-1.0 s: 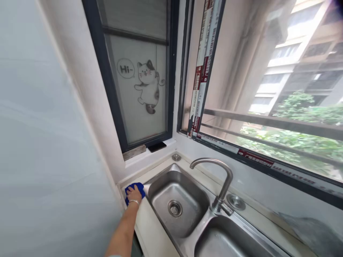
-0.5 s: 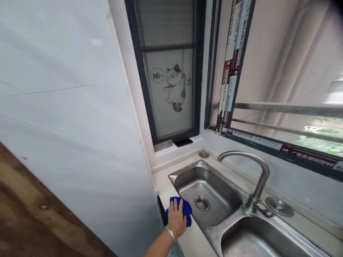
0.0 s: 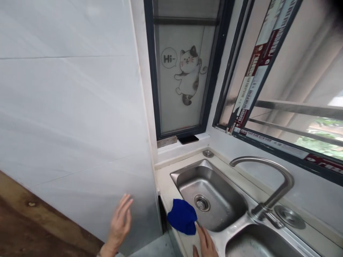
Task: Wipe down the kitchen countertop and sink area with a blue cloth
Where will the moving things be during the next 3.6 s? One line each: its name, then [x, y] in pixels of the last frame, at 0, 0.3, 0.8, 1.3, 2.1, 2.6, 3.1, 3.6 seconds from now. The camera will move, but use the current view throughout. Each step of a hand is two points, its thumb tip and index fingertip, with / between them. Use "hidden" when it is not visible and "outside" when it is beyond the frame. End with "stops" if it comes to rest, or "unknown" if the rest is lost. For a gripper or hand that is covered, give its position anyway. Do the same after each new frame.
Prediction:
blue cloth: [182, 216] [178, 209] [162, 176] [164, 180] outside outside outside outside
left hand: [127, 213]/[132, 201] [109, 188]/[100, 180] unknown
right hand: [192, 241]/[191, 220] [177, 216]/[175, 204] [162, 181]/[159, 175] [163, 186]/[158, 181] outside outside outside outside

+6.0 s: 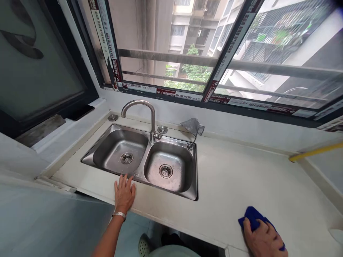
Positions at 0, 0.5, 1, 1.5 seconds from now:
blue cloth: [258, 226] [237, 176] [225, 148] [208, 141]

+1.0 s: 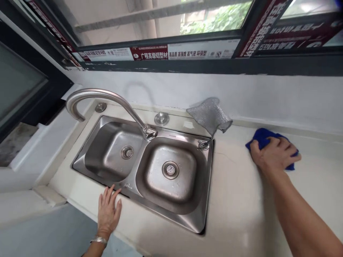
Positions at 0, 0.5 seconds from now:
blue cloth: [271, 147] [236, 136]
right hand: [255, 141]/[269, 139] [220, 135]/[227, 131]

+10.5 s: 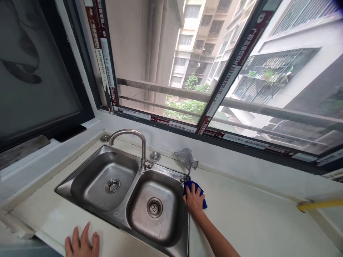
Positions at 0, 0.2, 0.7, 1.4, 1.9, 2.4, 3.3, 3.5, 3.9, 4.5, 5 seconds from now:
blue cloth: [195, 193] [193, 193] [191, 194] [185, 192] [193, 203] [208, 254] outside outside outside outside outside
right hand: [186, 195]/[187, 187] [186, 196]/[184, 188] [183, 195]/[177, 185] [178, 193]/[177, 185] [185, 205]/[184, 201] outside/[200, 242] outside/[184, 244] outside outside outside outside

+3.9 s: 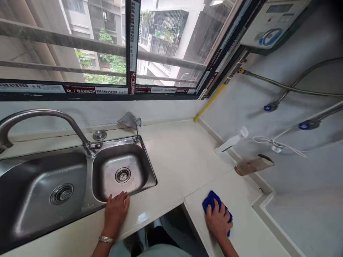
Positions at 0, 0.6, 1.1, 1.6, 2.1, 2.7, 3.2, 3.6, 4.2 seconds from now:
blue cloth: [216, 210] [176, 187] [178, 189] [208, 193] [212, 192] [176, 197] [214, 198] [177, 192] [165, 200]
left hand: [128, 199]/[127, 194] [130, 198]/[130, 196] [129, 198]/[129, 199] stops
right hand: [212, 207]/[216, 201] [170, 192]/[170, 181] [171, 195]/[171, 183] [204, 198]/[204, 186] [212, 203]/[215, 187] [170, 202]/[171, 191] [209, 199]/[211, 189] [171, 196]/[173, 185] [163, 207]/[160, 196]

